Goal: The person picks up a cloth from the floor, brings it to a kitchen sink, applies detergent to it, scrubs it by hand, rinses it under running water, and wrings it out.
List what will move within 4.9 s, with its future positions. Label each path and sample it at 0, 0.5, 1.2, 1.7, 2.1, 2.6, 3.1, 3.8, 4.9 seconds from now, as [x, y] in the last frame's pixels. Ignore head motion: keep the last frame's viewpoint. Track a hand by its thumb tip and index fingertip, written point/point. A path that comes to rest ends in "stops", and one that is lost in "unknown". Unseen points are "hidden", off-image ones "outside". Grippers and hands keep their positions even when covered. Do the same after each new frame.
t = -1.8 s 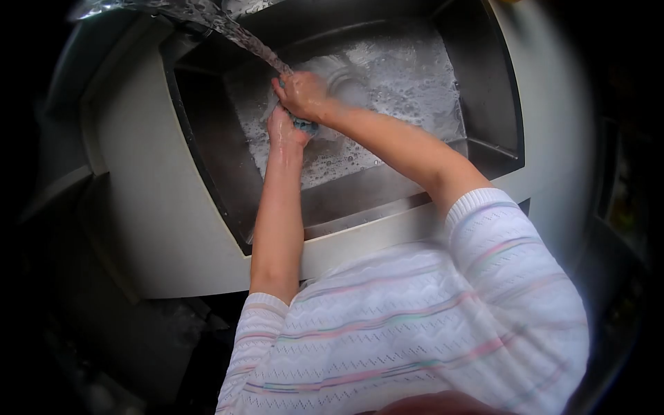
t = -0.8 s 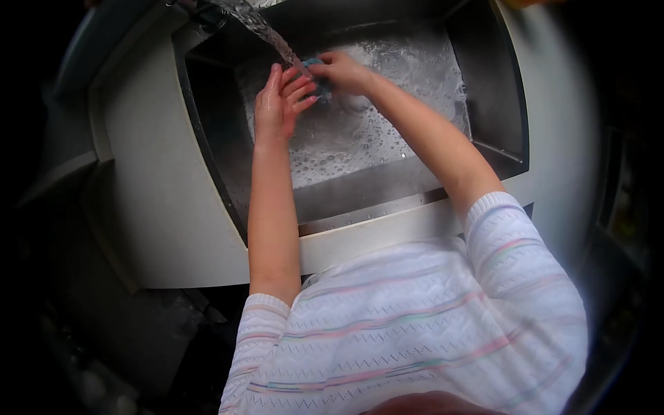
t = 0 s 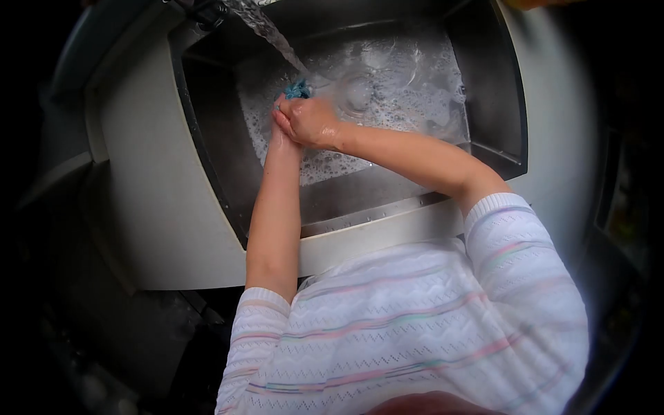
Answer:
blue cloth: [297, 93] [284, 74] [281, 78] [295, 92] [302, 90] [297, 106] [306, 108] [296, 93] [278, 120]
left hand: [281, 93]/[292, 88] [311, 79]/[297, 72] [293, 78]/[283, 78] [275, 80]/[287, 73] [302, 81]/[297, 65] [278, 93]/[298, 89] [286, 86]/[301, 79] [275, 88]/[287, 81] [285, 82]/[300, 78]
right hand: [277, 115]/[288, 116] [302, 112]/[301, 104] [295, 115]/[293, 102] [267, 94]/[277, 95] [284, 58]/[288, 64] [260, 163]/[271, 153] [296, 71]/[309, 76] [260, 125]/[270, 114] [262, 99]/[271, 98]

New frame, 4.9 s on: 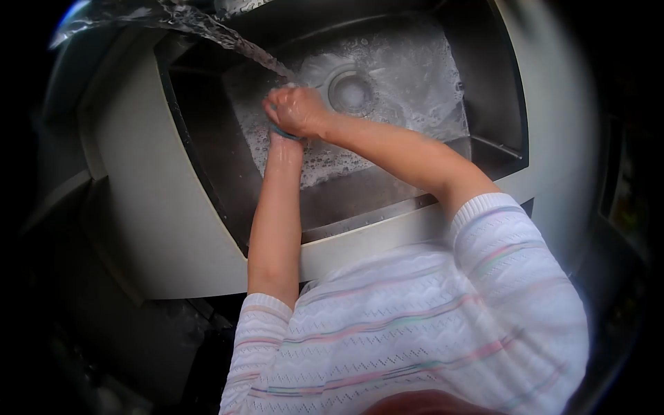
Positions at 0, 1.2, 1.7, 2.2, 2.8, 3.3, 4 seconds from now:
blue cloth: [284, 127] [302, 109] [290, 103] [290, 98] [291, 92] [294, 94] [285, 92]
left hand: [288, 88]/[304, 83] [283, 96]/[305, 98] [274, 90]/[283, 82] [279, 87]/[298, 81] [255, 83]/[266, 77] [254, 76]/[262, 71] [253, 91]/[263, 93]
right hand: [268, 107]/[276, 105] [269, 161]/[276, 149] [290, 77]/[297, 78] [262, 122]/[272, 118] [308, 65]/[309, 71] [321, 52]/[323, 53] [292, 102]/[285, 83]

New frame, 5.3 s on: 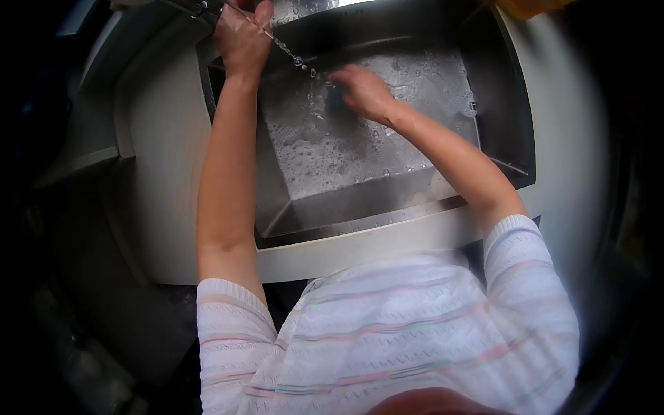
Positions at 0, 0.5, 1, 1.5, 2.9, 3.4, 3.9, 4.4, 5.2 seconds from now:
blue cloth: [336, 99] [318, 125] [341, 109] [346, 108] [368, 105] [361, 107] [380, 134] [363, 126] [351, 120]
metal faucet handle: [214, 13] [232, 34] [232, 34] [232, 34] hidden hidden hidden hidden hidden
left hand: [271, 0]/outside [314, 107]/[324, 109] [341, 105]/[357, 101] [362, 120]/[365, 116] [393, 117]/[382, 123] [375, 117]/[362, 108] [400, 150]/[400, 170] [399, 168]/[369, 175] [365, 138]/[351, 132]
right hand: [346, 93]/[332, 79] [336, 162]/[320, 160] [343, 90]/[325, 85] [313, 71]/[308, 81] [330, 49]/[337, 69] [357, 65]/[352, 76] [428, 72]/[345, 92] [329, 72]/[332, 104] [343, 91]/[345, 102]

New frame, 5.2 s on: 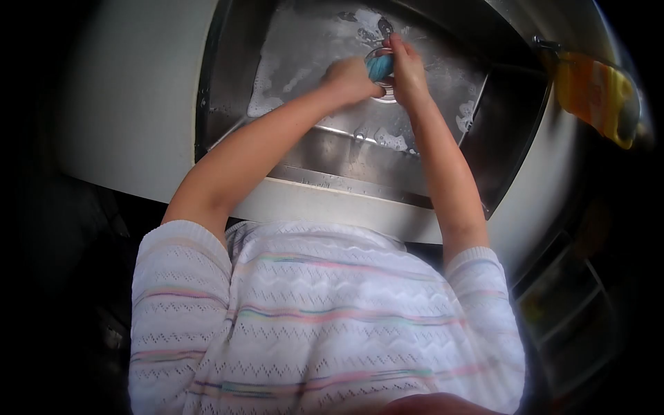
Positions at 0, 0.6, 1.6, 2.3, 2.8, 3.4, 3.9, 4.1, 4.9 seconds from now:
blue cloth: [379, 67] [381, 43] [411, 39] [335, 119] [291, 257] [189, 344] [187, 317] [187, 318] [129, 304]
left hand: [381, 93]/[365, 78] [349, 9]/[365, 7] outside [237, 57]/[260, 30] [78, 292]/[60, 272] [254, 398]/[258, 403] [205, 324]/[201, 311] [190, 316]/[182, 304] [143, 318]/[141, 308]
right hand: [396, 37]/[385, 47] [399, 75]/[395, 58] [507, 73]/[501, 57] [395, 166]/[376, 137] [570, 172]/[576, 152] [196, 303]/[183, 292] [187, 329]/[181, 323] [186, 328]/[181, 323] [134, 309]/[133, 306]

